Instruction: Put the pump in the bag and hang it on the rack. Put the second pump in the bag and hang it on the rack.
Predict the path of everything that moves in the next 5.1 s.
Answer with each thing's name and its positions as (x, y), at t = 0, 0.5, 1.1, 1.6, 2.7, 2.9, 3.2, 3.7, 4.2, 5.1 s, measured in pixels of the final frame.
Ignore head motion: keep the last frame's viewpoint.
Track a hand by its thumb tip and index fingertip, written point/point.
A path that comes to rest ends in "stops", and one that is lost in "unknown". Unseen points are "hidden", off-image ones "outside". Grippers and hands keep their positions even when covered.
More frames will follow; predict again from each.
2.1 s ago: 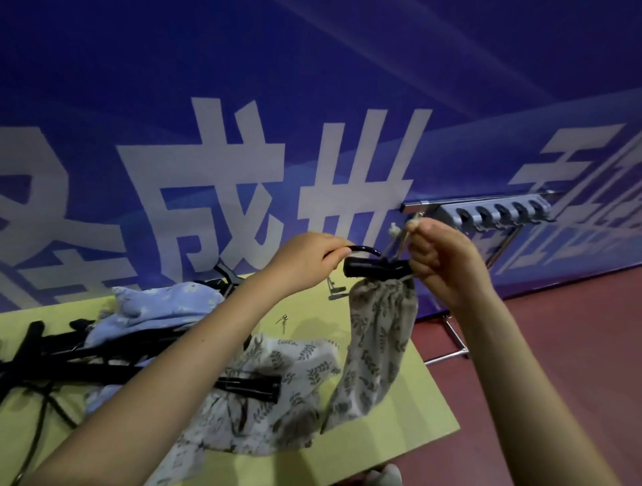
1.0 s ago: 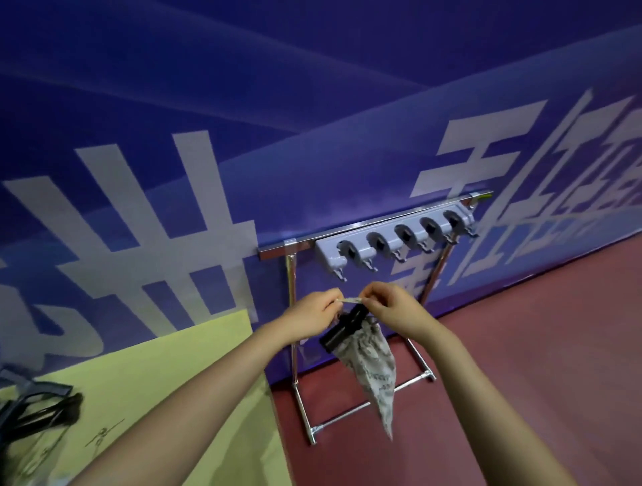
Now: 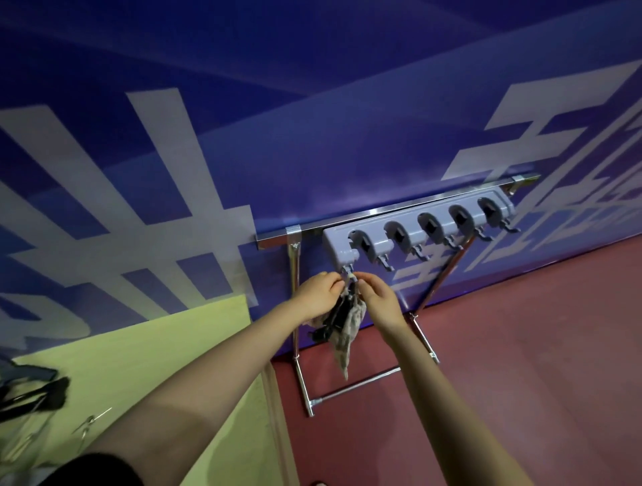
leaf-print drawstring bag: outside outside outside outside outside outside outside outside (104, 477) outside
left hand: (339, 281)/(338, 287) (233, 334)/(250, 335) outside outside outside outside outside outside outside outside
right hand: (359, 283)/(350, 278) (276, 358)/(271, 381) outside outside/(28, 475) outside outside outside outside outside/(8, 484) outside

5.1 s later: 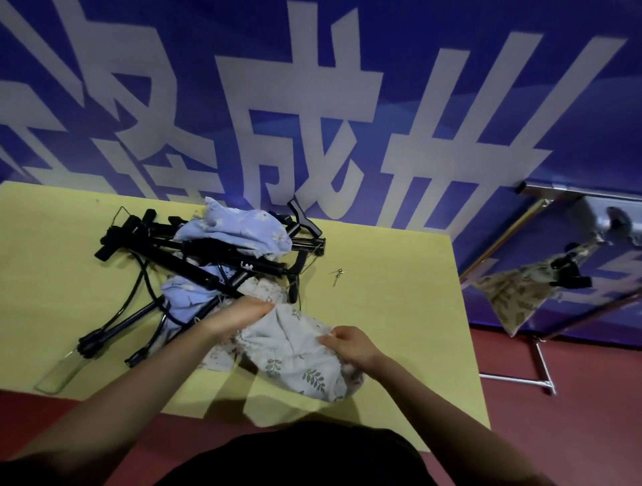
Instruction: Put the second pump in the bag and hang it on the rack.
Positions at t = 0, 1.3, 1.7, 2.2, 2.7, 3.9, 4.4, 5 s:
leaf-print drawstring bag: (296, 356) (303, 348) (302, 343) (297, 350) (292, 335) (341, 336) (394, 348) (379, 350)
small metal inflation needle: (337, 278) (336, 283) (323, 292) (297, 308) hidden hidden hidden hidden
left hand: (273, 306)/(278, 317) (280, 298)/(281, 307) (285, 284)/(288, 286) (293, 282)/(298, 288) (267, 282)/(275, 286) (332, 286)/(340, 288) (348, 293)/(354, 302) (244, 289)/(254, 291)
right hand: (318, 337)/(337, 347) (340, 296)/(342, 293) (345, 295)/(341, 308) (300, 296)/(293, 311) (293, 308)/(285, 318) (368, 333)/(390, 362) (409, 304)/(427, 320) (331, 299)/(327, 297)

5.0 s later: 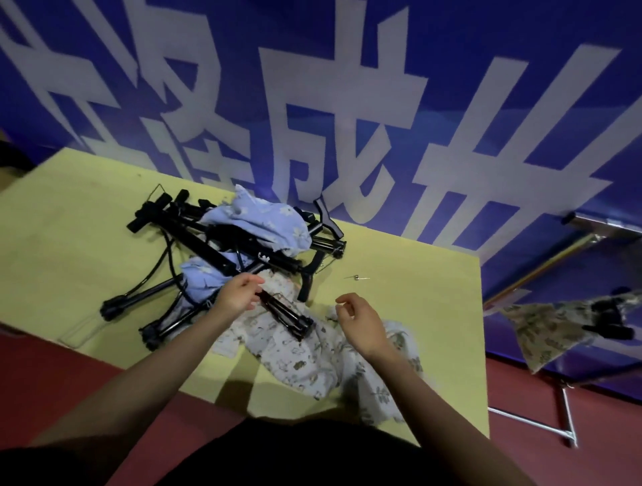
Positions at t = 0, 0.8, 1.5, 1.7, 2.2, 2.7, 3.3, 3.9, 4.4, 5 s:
black T-handle bicycle pump: (223, 265) (227, 257) (224, 225) (220, 191) (213, 152) (223, 170) (227, 199) (224, 204) (223, 209) (236, 196)
left hand: (255, 281)/(265, 284) (205, 241)/(208, 254) (186, 200)/(193, 205) (174, 164)/(182, 176) (151, 118)/(172, 125) (178, 140)/(185, 145) (194, 173)/(210, 182) (215, 194)/(222, 203) (229, 211)/(228, 220) (197, 199)/(197, 220)
right hand: (340, 305)/(336, 302) (296, 292)/(291, 309) (306, 277)/(290, 291) (307, 250)/(290, 262) (267, 209)/(294, 198) (280, 234)/(302, 212) (314, 235)/(304, 231) (293, 224)/(284, 221) (271, 216)/(270, 216) (252, 219)/(250, 229)

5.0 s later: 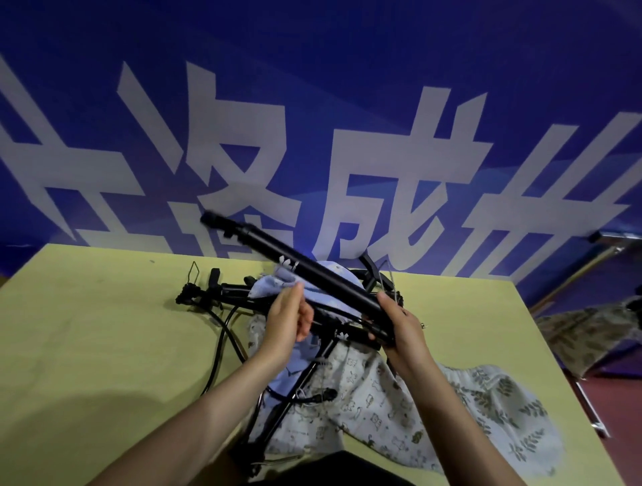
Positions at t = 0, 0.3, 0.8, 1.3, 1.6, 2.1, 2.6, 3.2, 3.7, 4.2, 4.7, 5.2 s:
black T-handle bicycle pump: (306, 270) (325, 231) (329, 265) (308, 300) (331, 314) (340, 341) (306, 345) (318, 353) (314, 363) (326, 373) (328, 376) (321, 387)
left hand: (301, 284)/(307, 307) (273, 256)/(296, 267) (266, 215)/(294, 212) (280, 218)/(295, 226) (304, 238)/(311, 237) (321, 280)/(337, 284) (328, 279)/(342, 269) (344, 318)/(352, 311) (347, 315)/(359, 320) (367, 330)/(371, 323) (371, 331)/(383, 331) (393, 319)/(393, 328)
right hand: (374, 295)/(363, 305) (387, 277)/(367, 280) (381, 302)/(367, 307) (358, 317)/(357, 318) (330, 294)/(318, 294) (350, 299)/(320, 337) (355, 265)/(357, 288) (401, 233)/(385, 247) (423, 250)/(410, 264) (438, 253)/(424, 267) (442, 265)/(430, 277) (436, 271)/(420, 278)

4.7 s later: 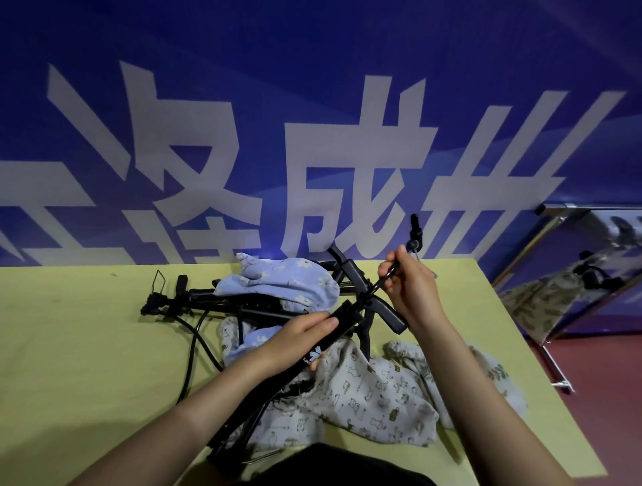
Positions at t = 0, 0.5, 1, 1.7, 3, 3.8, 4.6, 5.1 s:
leaf-print drawstring bag: (481, 379) (481, 379) (481, 379) (481, 379) (481, 379) (481, 379) (455, 390) (445, 393)
black T-handle bicycle pump: (296, 366) (290, 378) (285, 373) (391, 326) (514, 284) (517, 287) (549, 295) (528, 292)
left hand: (335, 318)/(346, 316) (353, 303)/(357, 312) (343, 301)/(344, 317) (387, 244)/(399, 236) (464, 331)/(474, 345) (455, 318)/(464, 326) (403, 331)/(406, 345) (411, 357)/(410, 351)
right hand: (397, 247)/(386, 260) (392, 253)/(378, 262) (391, 262)/(377, 268) (409, 283)/(370, 319) (515, 264)/(514, 266) (517, 295)/(495, 297) (515, 299)/(509, 302) (487, 296)/(489, 299)

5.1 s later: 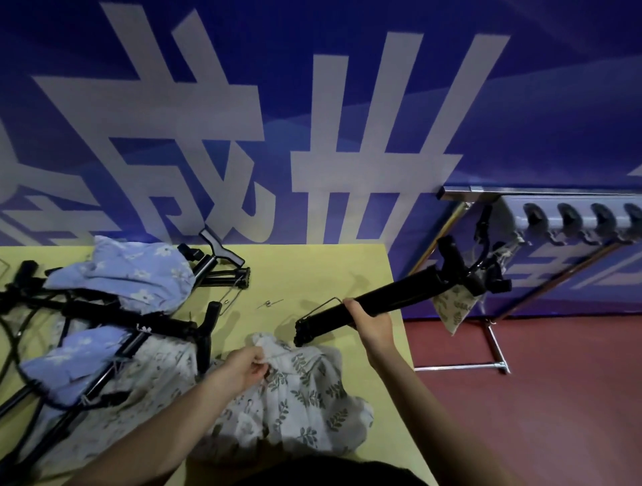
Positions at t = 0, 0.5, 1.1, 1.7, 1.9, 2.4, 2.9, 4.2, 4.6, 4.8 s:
leaf-print drawstring bag: (306, 399) (306, 385) (297, 384) (319, 367) (319, 381) (300, 387) (315, 396) (303, 363) (299, 402) (301, 404)
black T-handle bicycle pump: (391, 298) (391, 306) (405, 324) (406, 327) (396, 319) (319, 313) (292, 320) (261, 325) (282, 340) (290, 343)
left hand: (264, 363)/(266, 356) (285, 313)/(294, 320) (303, 310)/(298, 332) (313, 302)/(333, 310) (299, 299)/(319, 303) (285, 283)/(295, 286) (285, 282)/(296, 290) (289, 318)/(278, 299) (303, 358)/(306, 335) (309, 368)/(317, 332)
right hand: (345, 301)/(346, 304) (348, 303)/(343, 302) (337, 334)/(334, 332) (345, 349)/(350, 348) (374, 343)/(363, 319) (308, 338)/(310, 313) (313, 323)/(287, 309) (348, 351)/(333, 347) (299, 311)/(312, 273) (309, 306)/(311, 307)

